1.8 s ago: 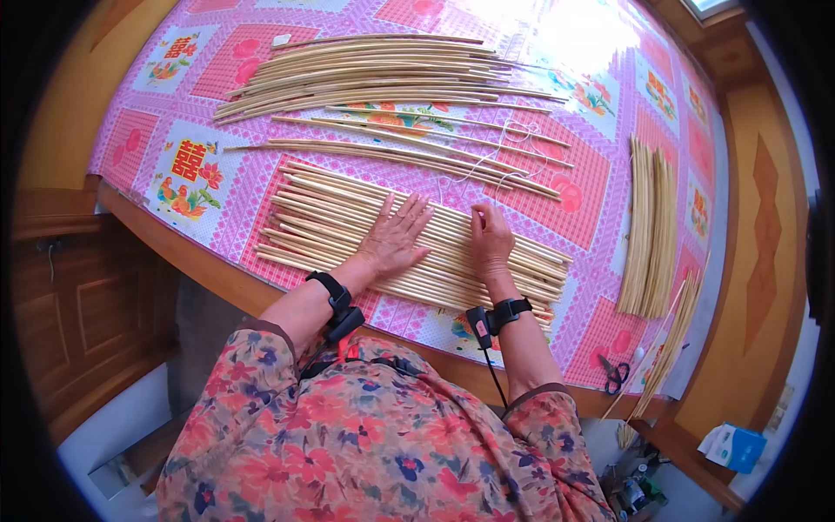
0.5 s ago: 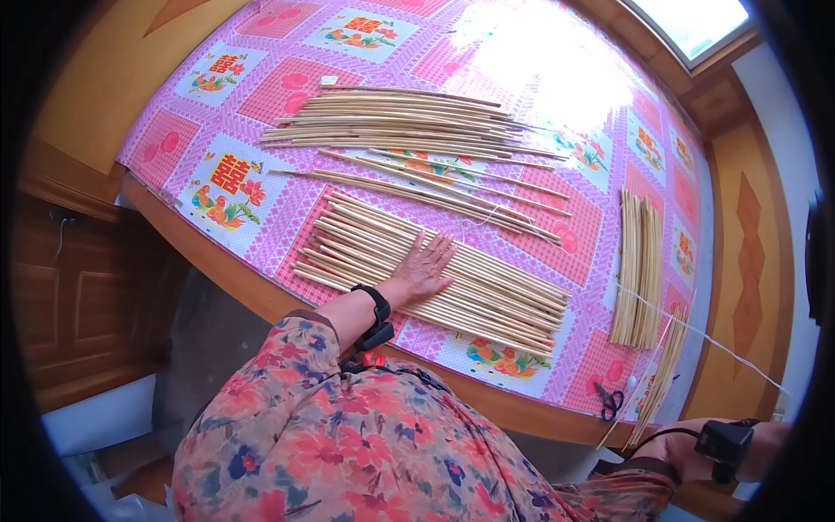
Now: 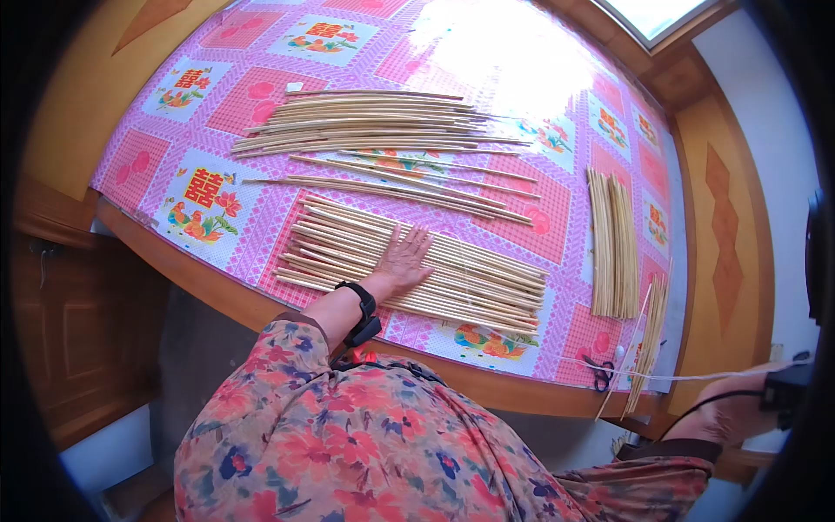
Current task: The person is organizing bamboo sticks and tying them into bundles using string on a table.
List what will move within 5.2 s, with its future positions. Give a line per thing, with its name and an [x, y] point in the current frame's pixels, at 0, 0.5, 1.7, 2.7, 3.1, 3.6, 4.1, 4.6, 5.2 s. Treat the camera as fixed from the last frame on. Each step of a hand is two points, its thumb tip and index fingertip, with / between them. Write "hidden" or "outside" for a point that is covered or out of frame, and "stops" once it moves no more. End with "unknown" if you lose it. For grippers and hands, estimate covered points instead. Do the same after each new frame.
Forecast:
pair of bamboo sticks: [438, 167] [438, 167] [444, 163] [424, 174] [414, 174] [410, 178] [412, 202] [451, 242] [432, 255]
white string: [626, 373] [474, 269] [463, 268] stops
few loose bamboo sticks, one thin-tipped: [394, 193] [394, 193] [394, 193] [394, 193] [389, 175] [373, 160] stops
left hand: [432, 266]/[431, 232] [430, 265]/[431, 232] [406, 235]/[412, 218] [407, 233]/[409, 210] [417, 202]/[418, 185] [416, 185]/[420, 181] [423, 192]/[443, 201] [407, 220]/[424, 223] [370, 236]/[389, 235]

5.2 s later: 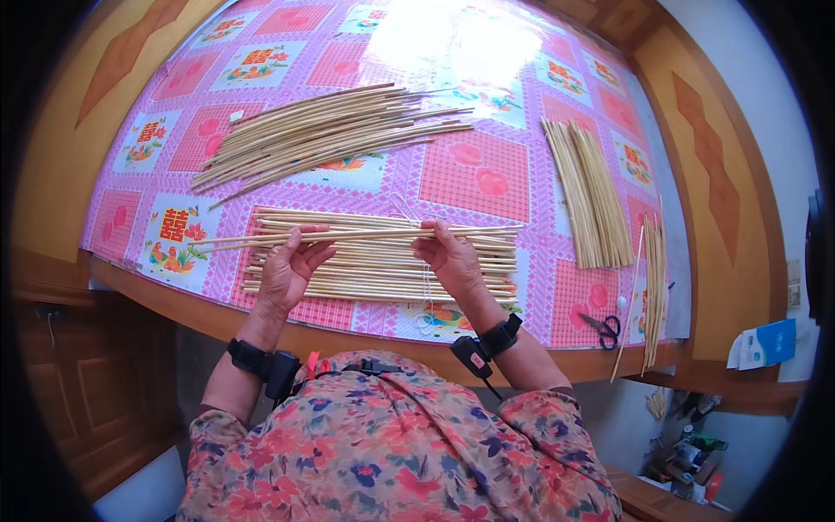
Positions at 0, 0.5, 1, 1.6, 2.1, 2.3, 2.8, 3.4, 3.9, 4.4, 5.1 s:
left hand: [293, 228]/[313, 224] [279, 230]/[295, 227] [289, 227]/[303, 225] [301, 227]/[317, 227] [304, 226]/[319, 230] [274, 219]/[289, 218] [264, 213]/[272, 214] [303, 220]/[310, 217] [301, 223]/[308, 220] [303, 222]/[312, 220] [317, 217]/[324, 216]
right hand: [441, 221]/[426, 223] [436, 226]/[425, 226] [450, 234]/[438, 230] [453, 236]/[445, 232] [456, 233]/[449, 234] [466, 232]/[460, 233] [464, 228]/[457, 228] [449, 224]/[440, 222] [453, 228]/[439, 227] [456, 236]/[447, 232] [458, 231]/[452, 227]

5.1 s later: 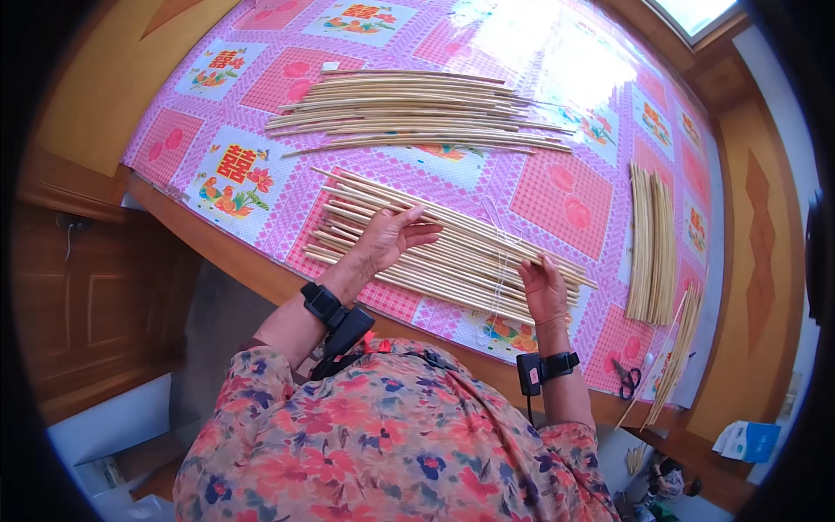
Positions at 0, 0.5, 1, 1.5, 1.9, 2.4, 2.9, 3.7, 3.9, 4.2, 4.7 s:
pair of bamboo sticks: [459, 224] [461, 226] [453, 221] [458, 224] [453, 223] [452, 226] [460, 226] [458, 228] [462, 229] [466, 228] [479, 219]
left hand: [419, 206]/[425, 207] [433, 209]/[442, 211] [431, 212]/[439, 201] [429, 202]/[437, 207] [429, 205]/[438, 208] [429, 208]/[438, 211] [426, 207]/[435, 209] [422, 208]/[431, 210] [429, 207]/[438, 210] [438, 210]/[446, 213] [453, 232]/[454, 223]
right hand: [548, 259]/[544, 253] [546, 258]/[541, 252] [541, 262]/[536, 252] [542, 263]/[537, 253] [536, 256]/[530, 251] [534, 255]/[530, 251] [535, 253]/[529, 250] [505, 263]/[496, 268] [491, 251]/[493, 238] [487, 245]/[486, 231] [503, 223]/[501, 215]

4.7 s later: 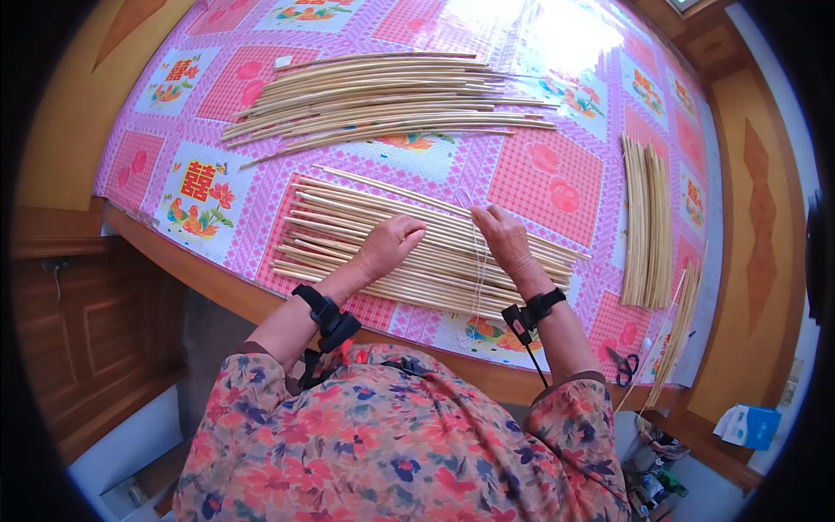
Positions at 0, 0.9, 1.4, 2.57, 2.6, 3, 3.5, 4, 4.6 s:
white string: [479, 254] [479, 254] [479, 254] [479, 254] [479, 254] [465, 183] [474, 187] [469, 187] [465, 187]
left hand: [422, 235]/[423, 224] [431, 236]/[440, 204] stops
right hand: [478, 219]/[476, 210] [466, 216]/[461, 205] stops

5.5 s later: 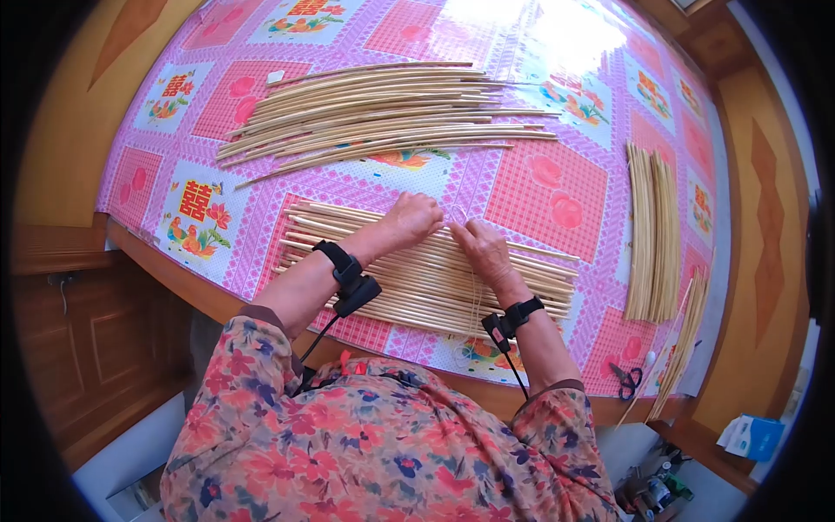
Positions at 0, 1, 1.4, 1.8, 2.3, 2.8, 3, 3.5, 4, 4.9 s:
pair of bamboo sticks: [440, 224] [425, 254] [404, 274] [392, 253] [396, 238] [408, 227] [423, 247] [423, 285] [417, 289] [414, 284]
white string: [463, 222] [478, 298] [474, 294] [474, 260] [473, 243] [629, 255] [484, 346] [463, 341] [458, 359] [473, 315]
left hand: [441, 223]/[434, 218] [429, 257]/[417, 273] [406, 272]/[399, 290] [391, 252]/[387, 273] [395, 237]/[394, 256] [410, 228]/[406, 248] [422, 249]/[421, 269] [415, 291]/[417, 309] [410, 292]/[412, 310] [399, 289]/[405, 312]
right hand: [462, 235]/[455, 222] [496, 305]/[499, 300] [478, 352]/[478, 348] [513, 249]/[516, 249] [495, 233]/[498, 229] [721, 231]/[723, 224] [517, 270]/[510, 264] [436, 304]/[436, 292] [437, 314]/[428, 300] [431, 320]/[418, 304]

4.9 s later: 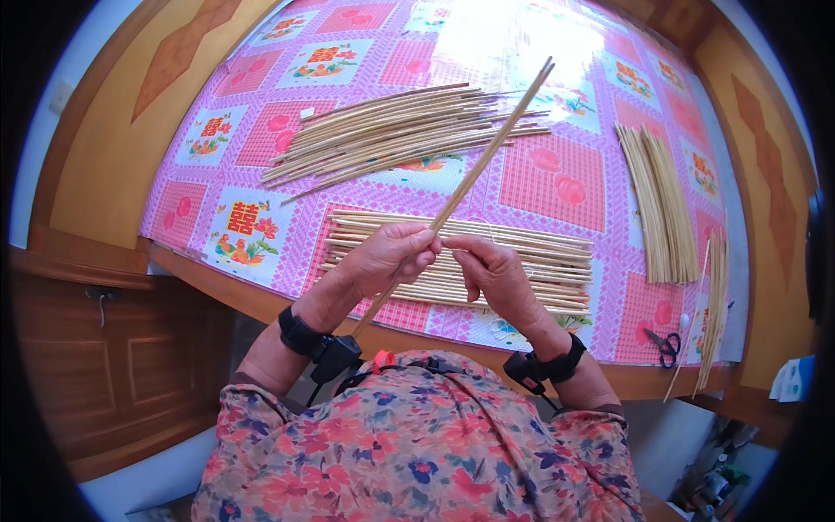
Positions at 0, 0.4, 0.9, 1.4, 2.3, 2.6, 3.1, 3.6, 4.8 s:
pair of bamboo sticks: [440, 222] [438, 221] [440, 223] [441, 225] [446, 237] [445, 235] [458, 246] [453, 247] [474, 236]
white string: [491, 241] [493, 239] [491, 238] [490, 238] [479, 244] [476, 239] [466, 282] [464, 285] [472, 255]
left hand: [429, 227]/[436, 247] [426, 227]/[435, 248] [427, 231]/[435, 250] [428, 233]/[435, 254] [436, 244]/[440, 266] [436, 240]/[441, 261] [443, 256]/[442, 278] [441, 257]/[440, 279] [462, 248]/[455, 251]

